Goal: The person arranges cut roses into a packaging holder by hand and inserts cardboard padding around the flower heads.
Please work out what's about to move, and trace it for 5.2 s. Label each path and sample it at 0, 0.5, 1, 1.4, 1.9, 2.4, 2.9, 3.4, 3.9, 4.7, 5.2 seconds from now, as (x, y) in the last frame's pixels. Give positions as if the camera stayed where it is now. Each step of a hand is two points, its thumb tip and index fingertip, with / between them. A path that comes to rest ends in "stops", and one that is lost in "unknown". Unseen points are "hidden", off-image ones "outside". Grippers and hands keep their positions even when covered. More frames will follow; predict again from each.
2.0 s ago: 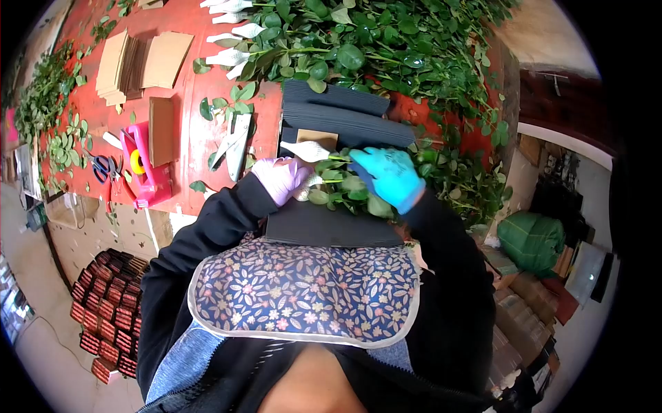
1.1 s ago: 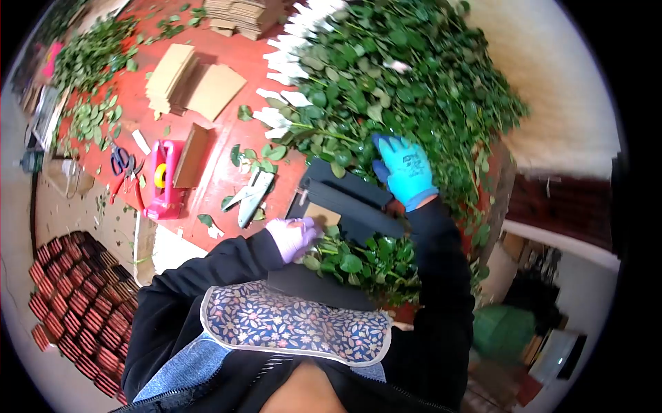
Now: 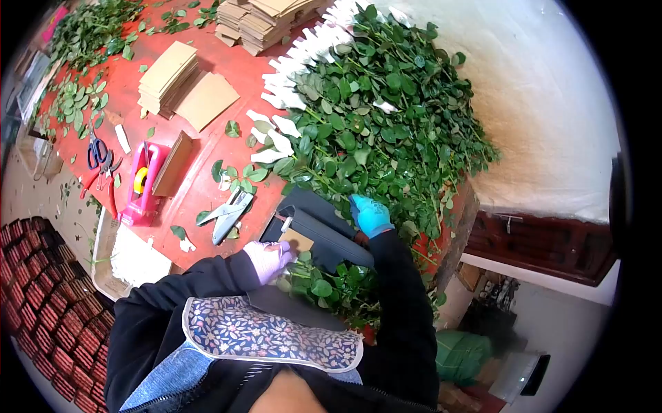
long-stemmed rose: hidden (363, 180) (354, 193) (421, 169) (436, 179) (451, 189) (519, 279) (519, 310) (436, 265) (356, 276) (359, 279)
long-stemmed rose: hidden (347, 171) (347, 171) (347, 171) (347, 171) (386, 193) (384, 178) stops
left hand: (279, 266)/(292, 256) (278, 270)/(292, 259) (277, 268)/(291, 259) (287, 266)/(288, 264) (279, 270)/(288, 257) (311, 168)/(319, 159) (293, 160)/(292, 156) (284, 158)/(287, 156) (264, 159)/(262, 157) (279, 258)/(291, 246) (272, 258)/(287, 253)
right hand: (352, 206)/(352, 198) (349, 170)/(353, 160) (340, 209)/(343, 197) (409, 176)/(411, 161) (425, 181)/(425, 176) (434, 195)/(434, 185) (547, 288)/(549, 279) (524, 339)/(528, 344) (434, 292)/(436, 281) (357, 277)/(357, 272) (354, 288)/(353, 278)

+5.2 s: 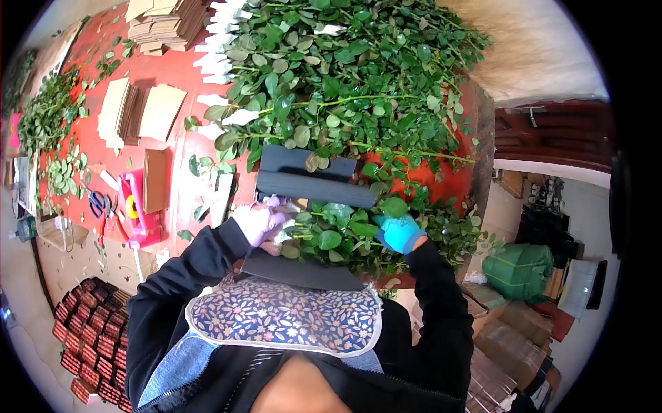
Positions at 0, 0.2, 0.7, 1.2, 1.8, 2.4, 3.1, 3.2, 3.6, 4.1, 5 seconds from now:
long-stemmed rose: (398, 36) (398, 36) (398, 36) (398, 36) (399, 46) (433, 35) (430, 174) (414, 195) (387, 212) (379, 227) (369, 226)
long-stemmed rose: (346, 100) (346, 100) (354, 114) (355, 140) stops
left hand: (274, 227)/(287, 217) (276, 227)/(287, 218) (285, 222)/(295, 215) (278, 228)/(297, 216) (283, 228)/(292, 215) (282, 228)/(291, 217) (281, 222)/(288, 212) (278, 222)/(286, 219) (279, 224)/(285, 217) (280, 224)/(287, 216) (258, 200)/(265, 196)
right hand: (378, 231)/(374, 220) (403, 207)/(409, 199) (344, 122)/(343, 112) (367, 135)/(366, 129) (349, 29)/(356, 26) (425, 30)/(426, 25) (447, 170)/(433, 160) (435, 196)/(422, 188) (405, 212)/(403, 201) (317, 214)/(313, 192) (308, 209)/(310, 200)

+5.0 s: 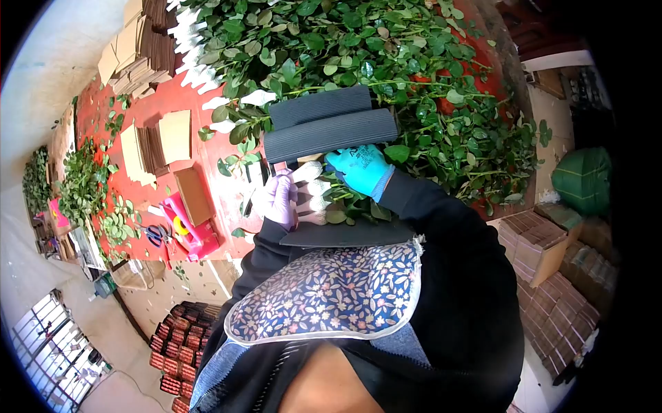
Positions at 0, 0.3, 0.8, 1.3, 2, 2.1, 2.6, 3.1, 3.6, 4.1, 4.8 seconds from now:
white mesh bud sleeve: (304, 172) (278, 213) hidden hidden hidden hidden hidden hidden hidden hidden hidden
white mesh bud sleeve: (314, 188) (314, 188) (314, 188) (312, 190) (280, 211) (286, 230) hidden hidden hidden hidden hidden
white mesh bud sleeve: (313, 204) (313, 204) (313, 204) (313, 204) (313, 204) (313, 204) (259, 231) hidden hidden hidden hidden
white mesh bud sleeve: (313, 218) (313, 218) (313, 218) (313, 218) (313, 218) (313, 218) (313, 218) (313, 216) (255, 254) hidden hidden
left hand: (282, 177)/(289, 171) (277, 185)/(272, 177) (269, 178)/(272, 181) (299, 193)/(296, 187) (269, 207)/(264, 209) (288, 208)/(282, 204) (251, 237)/(246, 240) (303, 224)/(301, 207) (245, 265)/(239, 260) (295, 204)/(297, 186) (313, 215)/(317, 203)
right hand: (338, 168)/(336, 158) (337, 170)/(337, 162) (343, 173)/(338, 161) (337, 189)/(338, 179) (336, 189)/(334, 179) (336, 201)/(333, 190) (341, 199)/(340, 189) (339, 218)/(344, 212) stops

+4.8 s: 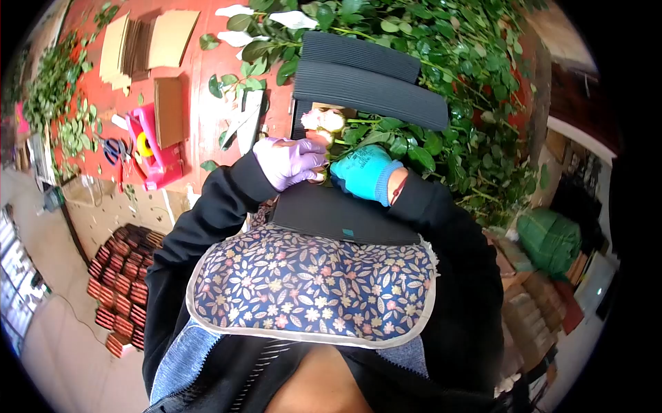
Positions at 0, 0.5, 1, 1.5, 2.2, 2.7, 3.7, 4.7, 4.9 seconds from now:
black corrugated wrapping sheet: (366, 103) (366, 103) (366, 103) (366, 103) (366, 103) (366, 103) (366, 103) (386, 74) (352, 177)
left hand: (314, 173)/(323, 161) (313, 174)/(323, 164) (313, 169)/(321, 163) (311, 171)/(323, 162) (314, 174)/(329, 145) (322, 161)/(327, 140) (317, 151)/(334, 131) (311, 143)/(324, 120) (306, 136)/(318, 116)
right hand: (342, 180)/(346, 178) (349, 149)/(352, 145) (347, 152)/(347, 143) (350, 133)/(350, 125) (352, 144)/(352, 137) (350, 124)/(356, 113) (347, 120)/(348, 115) (485, 79)/(458, 53) (383, 177)/(371, 181)

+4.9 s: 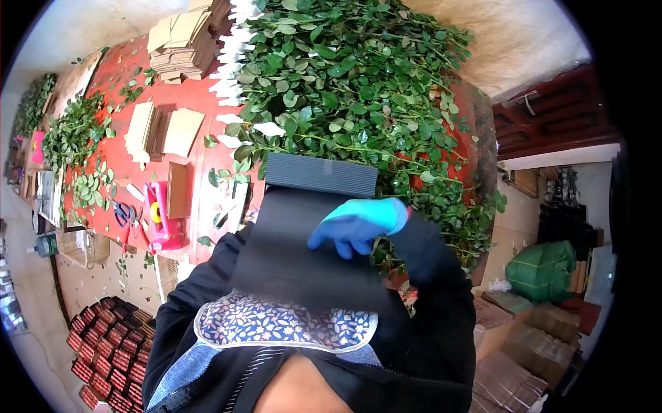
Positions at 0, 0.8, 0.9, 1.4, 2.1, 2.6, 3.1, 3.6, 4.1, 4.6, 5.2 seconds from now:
black corrugated wrapping sheet: (308, 243) (302, 226) (305, 224) (307, 225) (322, 226) (304, 228) (309, 225) (304, 227) (305, 232) stops
brown cardboard padding piece: (182, 132) (182, 132) (182, 132) (178, 125) (298, 229) (231, 207) (299, 226) (289, 223) stops
left hand: (283, 222)/(291, 206) (205, 168)/(198, 155) (200, 148)/(185, 135) (170, 123)/(167, 119) (285, 231)/(280, 225) (217, 220)/(210, 203) (284, 231)/(278, 225) (269, 238)/(265, 236) (265, 240)/(271, 243) (266, 245)/(275, 247) (280, 242)/(280, 233)
right hand: (330, 241)/(325, 247) (302, 247)/(296, 218) (303, 246)/(296, 218) (301, 247)/(294, 216) (318, 245)/(305, 222) (299, 246)/(292, 215) (310, 250)/(312, 231) (287, 249)/(280, 215) (288, 241)/(283, 215) (289, 240)/(287, 212) (294, 240)/(289, 219)

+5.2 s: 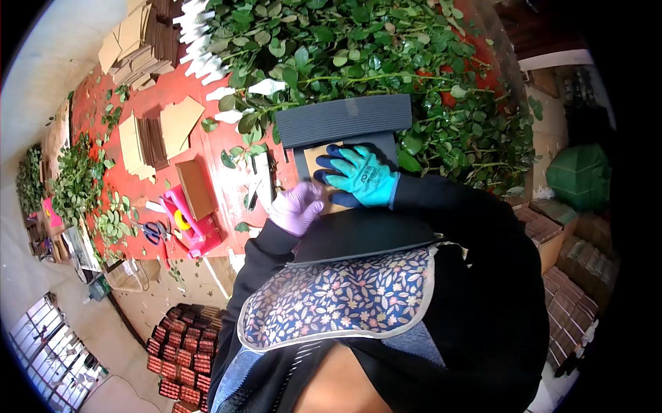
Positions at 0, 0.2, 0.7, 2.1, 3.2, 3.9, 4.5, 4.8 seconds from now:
black corrugated wrapping sheet: (350, 184) (353, 180) (356, 170) (368, 184) stops
brown cardboard padding piece: (329, 178) (331, 177) (322, 164) (339, 195) stops
long-stemmed rose: (372, 83) (372, 83) (372, 83) (411, 35) (353, 81) hidden hidden hidden
long-stemmed rose: hidden hidden hidden hidden (345, 104) (371, 83) outside outside
left hand: (322, 206)/(319, 197) (336, 198)/(322, 171) (326, 192)/(313, 162) (339, 224)/(331, 196) (346, 219)/(338, 195) stops
right hand: (337, 198)/(324, 177) (337, 198)/(328, 174) (352, 223)/(337, 205) (395, 40)/(368, 18) (354, 52)/(344, 36) (373, 74)/(369, 58) (315, 3)/outside outside

